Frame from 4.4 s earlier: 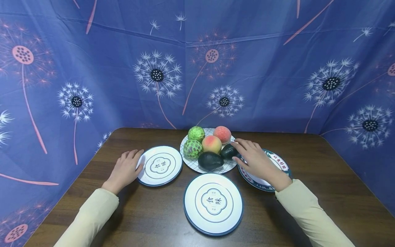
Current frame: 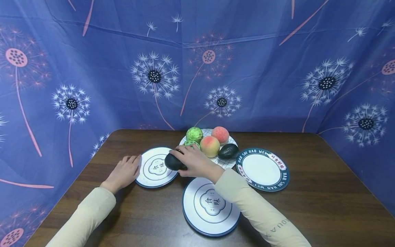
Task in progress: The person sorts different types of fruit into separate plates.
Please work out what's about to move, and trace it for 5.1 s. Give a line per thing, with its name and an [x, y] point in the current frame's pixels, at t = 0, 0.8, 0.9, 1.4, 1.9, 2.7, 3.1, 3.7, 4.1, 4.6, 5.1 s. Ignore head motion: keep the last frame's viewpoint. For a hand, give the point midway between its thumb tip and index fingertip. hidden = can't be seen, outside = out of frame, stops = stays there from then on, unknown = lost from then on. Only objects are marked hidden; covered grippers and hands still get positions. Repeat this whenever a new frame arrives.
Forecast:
dark green avocado: [176, 161] [160, 168] [158, 169] [154, 172] [152, 171] [152, 169] stops
right hand: [177, 163] [160, 169] [159, 170] [155, 173] [152, 173] [153, 170] [158, 166] [173, 154] [189, 149] [208, 147] [223, 150]

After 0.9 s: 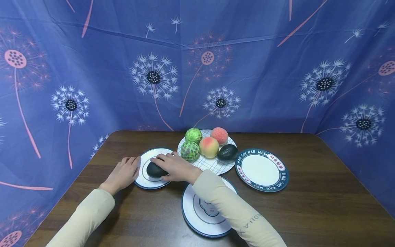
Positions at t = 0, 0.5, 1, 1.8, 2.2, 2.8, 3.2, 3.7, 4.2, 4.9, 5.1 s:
right hand: [158, 171] [154, 174] [151, 173] [153, 171] [157, 167] [172, 155] [188, 149] [207, 148] [222, 151] [229, 154] [230, 153]

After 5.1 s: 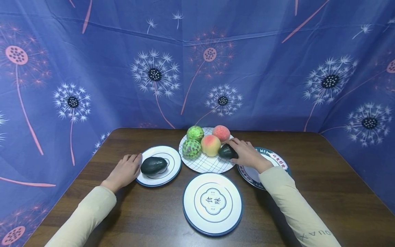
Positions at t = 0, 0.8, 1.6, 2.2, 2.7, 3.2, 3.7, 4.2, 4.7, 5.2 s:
dark green avocado: [229, 152] [229, 151] [224, 146] [214, 143] [200, 143] [186, 144] [175, 147] [167, 148] [165, 150] [164, 152]
right hand: [231, 152] [232, 152] [229, 146] [219, 144] [204, 143] [190, 145] [178, 148] [169, 148] [166, 150] [165, 152]

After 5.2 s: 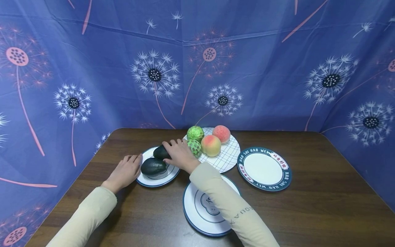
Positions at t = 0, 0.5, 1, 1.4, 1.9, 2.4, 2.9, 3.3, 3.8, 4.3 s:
left hand: [142, 162] [142, 162] [142, 162] [142, 162] [143, 162] [143, 162] [143, 162] [143, 162] [142, 160] [144, 153]
right hand: [165, 152] [165, 156] [164, 157] [168, 158] [166, 158] [167, 158] [169, 157] [170, 155] [179, 152] [195, 145]

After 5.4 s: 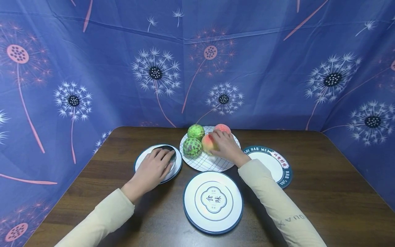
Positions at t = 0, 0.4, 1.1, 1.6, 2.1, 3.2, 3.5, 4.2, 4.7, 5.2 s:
yellow-pink peach: [210, 143] [210, 143] [211, 143] [211, 143] [211, 143] [211, 154] [212, 160] [213, 175] [209, 183] [205, 189]
left hand: [176, 159] [186, 167] [197, 182] stops
right hand: [212, 143] [213, 143] [212, 144] [212, 145] [213, 144] [213, 156] [216, 162] [215, 178] [212, 185] [208, 192]

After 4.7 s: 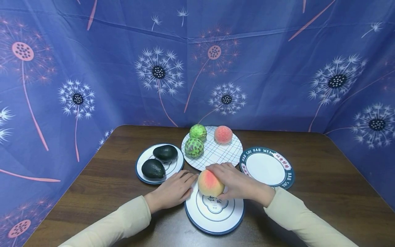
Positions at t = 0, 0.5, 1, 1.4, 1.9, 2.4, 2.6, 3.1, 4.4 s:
yellow-pink peach: [210, 183] [207, 189] stops
right hand: [214, 185] [210, 192] [208, 194] [209, 193] [217, 181] [222, 159] [225, 151] [229, 141] [226, 134]

